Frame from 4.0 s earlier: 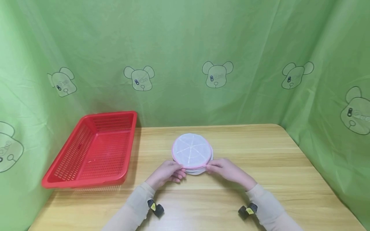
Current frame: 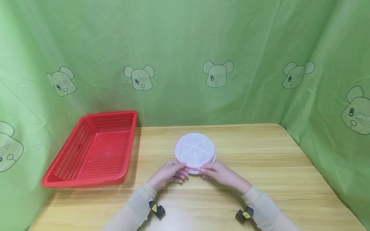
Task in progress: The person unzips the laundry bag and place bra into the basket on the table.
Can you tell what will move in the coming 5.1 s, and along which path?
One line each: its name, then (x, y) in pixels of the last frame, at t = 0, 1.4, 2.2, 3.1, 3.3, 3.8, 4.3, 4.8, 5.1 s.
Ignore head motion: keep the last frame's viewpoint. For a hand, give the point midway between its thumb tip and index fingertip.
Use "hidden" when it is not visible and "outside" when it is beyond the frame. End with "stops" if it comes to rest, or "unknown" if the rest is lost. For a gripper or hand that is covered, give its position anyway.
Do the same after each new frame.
right hand: (210, 172) (211, 172) (214, 170) (218, 167) (219, 167) (221, 165) (221, 165) (218, 168) (215, 169)

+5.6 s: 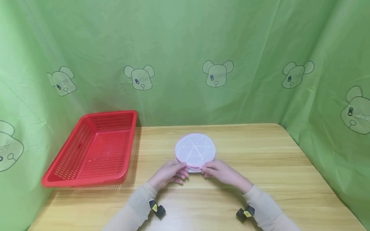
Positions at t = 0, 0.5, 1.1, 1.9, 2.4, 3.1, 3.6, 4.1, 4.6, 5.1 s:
right hand: (211, 171) (210, 172) (209, 173) (210, 172) (213, 171) (215, 170) (217, 169) (218, 167) (220, 166) (222, 165)

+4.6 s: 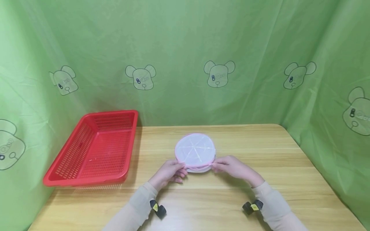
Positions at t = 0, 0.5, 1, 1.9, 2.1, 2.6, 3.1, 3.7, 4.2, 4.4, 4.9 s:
left hand: (195, 166) (195, 166) (195, 166) (194, 167) (194, 168) (194, 168) (196, 168) (185, 155) (180, 145) (181, 144) (184, 145)
right hand: (221, 166) (223, 165) (224, 163) (226, 162) (227, 162) (227, 161) (227, 159) (226, 157) (226, 144) (222, 143) (207, 150)

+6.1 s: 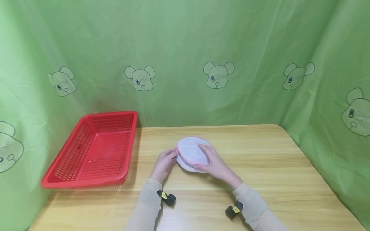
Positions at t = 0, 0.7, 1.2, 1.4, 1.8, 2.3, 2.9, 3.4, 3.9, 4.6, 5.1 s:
round white mesh laundry bag with pink zipper: (194, 154) (194, 154) (196, 155) (197, 155) (199, 157) (201, 158) (203, 158) (206, 159) (209, 158) stops
right hand: (205, 154) (207, 152) (211, 149) (212, 148) (216, 145) (222, 142) (230, 138) (240, 137) (248, 142) (256, 148) (257, 151)

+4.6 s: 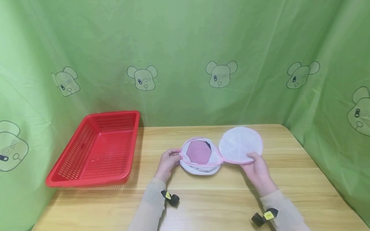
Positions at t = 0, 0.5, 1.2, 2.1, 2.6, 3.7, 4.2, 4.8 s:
right hand: (259, 148) (260, 151) (260, 155) (260, 154) (265, 153) (273, 144) (262, 143) (239, 158)

